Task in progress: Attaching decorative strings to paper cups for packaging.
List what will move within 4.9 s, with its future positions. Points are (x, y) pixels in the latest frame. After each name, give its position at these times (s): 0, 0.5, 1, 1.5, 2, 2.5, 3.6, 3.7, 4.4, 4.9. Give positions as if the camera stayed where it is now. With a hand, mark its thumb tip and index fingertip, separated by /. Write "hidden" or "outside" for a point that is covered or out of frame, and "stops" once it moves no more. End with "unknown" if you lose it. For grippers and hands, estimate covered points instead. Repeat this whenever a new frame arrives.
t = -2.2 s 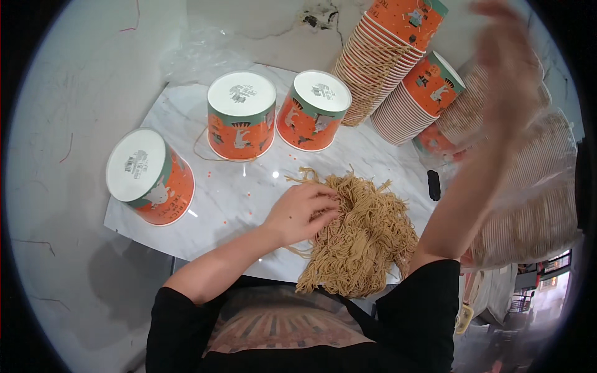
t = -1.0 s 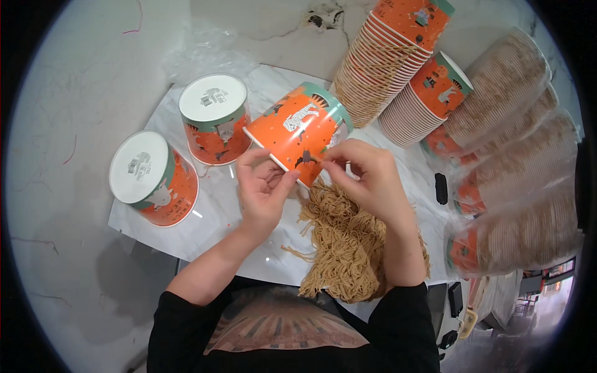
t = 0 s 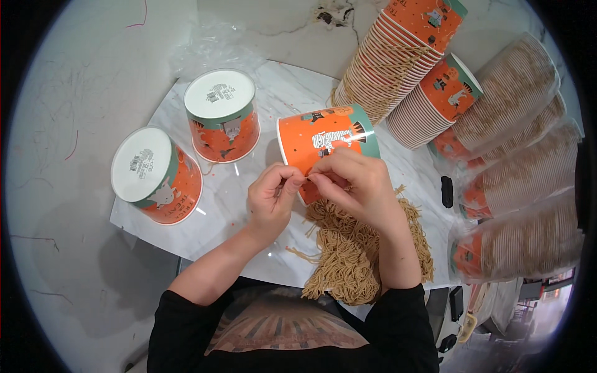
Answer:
orange paper cup with green band: (326, 145) (327, 146) (322, 145) (330, 147) (335, 154) (338, 159) (312, 163) (312, 163) (310, 163) (313, 168)
tan twine string: (307, 178) (304, 181) (313, 175) (311, 179) (309, 181) (331, 170) (325, 176) (325, 176) (315, 174) (320, 171)
left hand: (300, 177)/(299, 178) (301, 180)/(302, 180) (301, 180)/(301, 173) (306, 186)/(305, 170) (302, 184)/(304, 178) (313, 187)/(306, 155) (315, 190)/(311, 161) (315, 190)/(312, 162) (303, 175)/(310, 168) (290, 175)/(289, 172)
right hand: (320, 178)/(322, 172) (322, 183)/(319, 174) (333, 179)/(331, 170) (324, 183)/(323, 174) (324, 184)/(323, 176) (329, 173)/(335, 167) (328, 175)/(336, 170) (328, 176)/(336, 171) (326, 177)/(326, 168) (346, 175)/(343, 163)

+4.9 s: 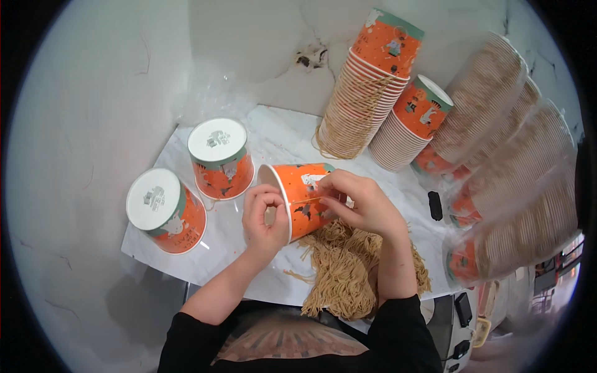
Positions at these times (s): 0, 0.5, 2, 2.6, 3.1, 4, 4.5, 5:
orange paper cup with green band: (298, 199) (313, 216) (324, 275) (322, 269) (329, 272) (329, 266) (321, 268) (315, 268)
tan twine string: (304, 200) (321, 190) (292, 237) (286, 229) (299, 225) (300, 205) (301, 209) (296, 215)
left hand: (280, 206)/(278, 204) (298, 202)/(298, 197) (272, 236)/(269, 225) (271, 239)/(272, 226) (287, 234)/(296, 218) (298, 216)/(299, 204) (290, 210)/(291, 200) (287, 208)/(287, 202)
right hand: (326, 201)/(322, 191) (343, 194)/(334, 184) (313, 244)/(309, 240) (314, 228)/(306, 224) (316, 235)/(310, 229) (320, 205)/(316, 199) (312, 213)/(311, 203) (307, 219)/(309, 208)

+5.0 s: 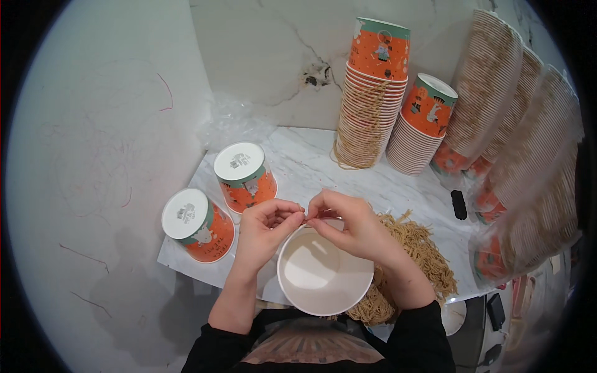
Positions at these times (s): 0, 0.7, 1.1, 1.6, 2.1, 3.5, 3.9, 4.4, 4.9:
orange paper cup with green band: (325, 268) (324, 272) (326, 272) (326, 272) (323, 269) (325, 263) (324, 265) (313, 264) (311, 260)
tan twine string: (306, 219) (300, 227) (301, 228) (300, 229) (300, 220) (322, 207) (328, 210) (312, 218) (293, 220)
left hand: (298, 214)/(299, 209) (295, 217)/(293, 214) (293, 215)/(294, 215) (296, 217)/(297, 216) (295, 214)/(293, 210) (317, 214)/(320, 195) (318, 218)/(326, 203) (300, 215)/(299, 208) (294, 212)/(295, 219)
right hand: (313, 221)/(315, 211) (303, 240)/(309, 225) (303, 236)/(311, 223) (300, 238)/(312, 226) (308, 227)/(311, 220) (327, 200)/(328, 195) (340, 191)/(340, 189) (328, 213)/(325, 209) (308, 232)/(300, 227)

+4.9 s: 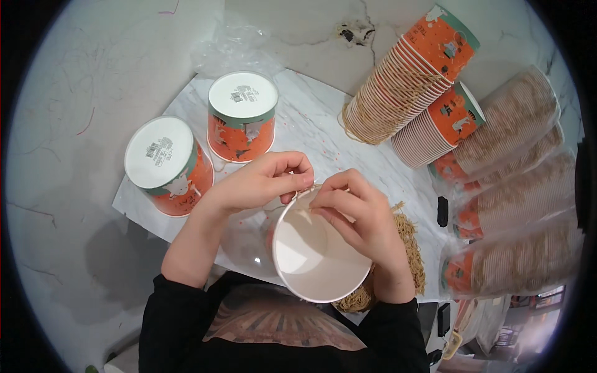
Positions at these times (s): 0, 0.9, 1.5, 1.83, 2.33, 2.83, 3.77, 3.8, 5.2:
orange paper cup with green band: (321, 245) (312, 246) (312, 246) (313, 247) (312, 245) (313, 239) (310, 242) stops
tan twine string: (308, 190) (300, 180) (303, 183) (305, 186) (303, 186) (313, 183) (302, 191) (302, 190) (305, 184)
left hand: (312, 181)/(307, 189) (300, 178)/(301, 175) (299, 175)/(302, 178) (297, 184)/(299, 185) (266, 195)/(269, 190) (293, 187)/(299, 177) (295, 191)/(301, 189) (294, 190)/(299, 189) (302, 179)/(307, 171)
right hand: (324, 210)/(319, 203) (311, 183)/(311, 183) (315, 174)/(312, 177) (313, 185)/(314, 180) (329, 168)/(328, 161) (324, 169)/(324, 164) (318, 194)/(312, 187) (317, 196)/(311, 188) (313, 182)/(314, 173)

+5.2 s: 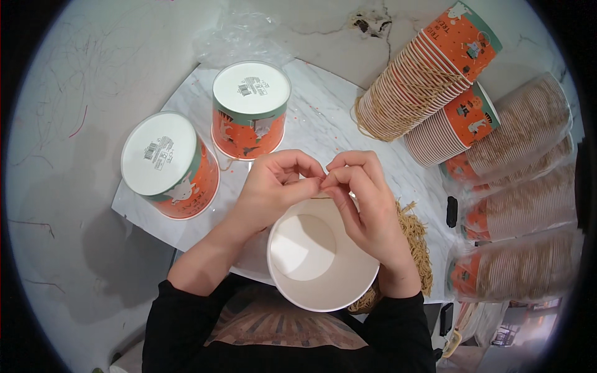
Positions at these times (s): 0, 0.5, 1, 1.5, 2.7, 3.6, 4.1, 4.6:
left hand: (319, 183)/(324, 174) (324, 179)/(327, 171) (326, 179)/(327, 170) (323, 175)/(321, 167) (320, 168)/(324, 171) (313, 164)/(318, 170) (320, 165)/(321, 170) (319, 166)/(320, 167)
right hand: (332, 188)/(334, 179) (339, 181)/(340, 177) (337, 183)/(341, 177) (334, 183)/(338, 173) (334, 178)/(335, 161) (346, 177)/(346, 161) (344, 180)/(346, 163) (351, 188)/(364, 174)

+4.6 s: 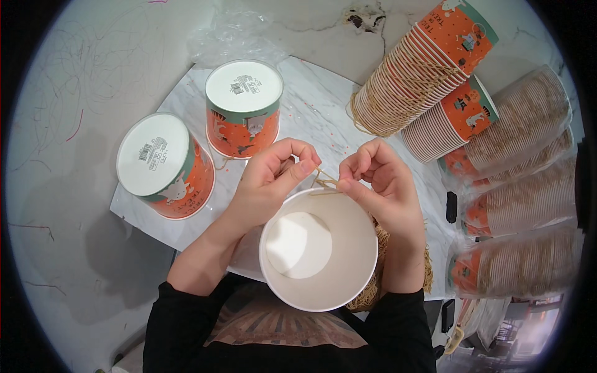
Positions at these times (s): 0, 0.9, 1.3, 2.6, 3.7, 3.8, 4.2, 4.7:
orange paper cup with green band: (319, 250) (329, 274) (320, 261) (319, 260) (319, 259) (319, 260) (317, 264) (315, 264)
tan twine string: (324, 180) (322, 192) (325, 176) (314, 178) (284, 162) (284, 162) (287, 166) (278, 178)
left hand: (311, 163)/(313, 164) (317, 167)/(316, 163) (314, 164)/(319, 154) (303, 158)/(304, 154) (254, 127)/(259, 129) (255, 127)/(260, 129) (265, 131)/(268, 133) (266, 133)/(269, 133)
right hand: (344, 184)/(357, 170) (326, 179)/(321, 176) (328, 164)/(322, 170) (317, 163)/(314, 168) (313, 193)/(311, 195) (313, 193)/(310, 196) (306, 195)/(303, 201) (305, 195)/(300, 204)

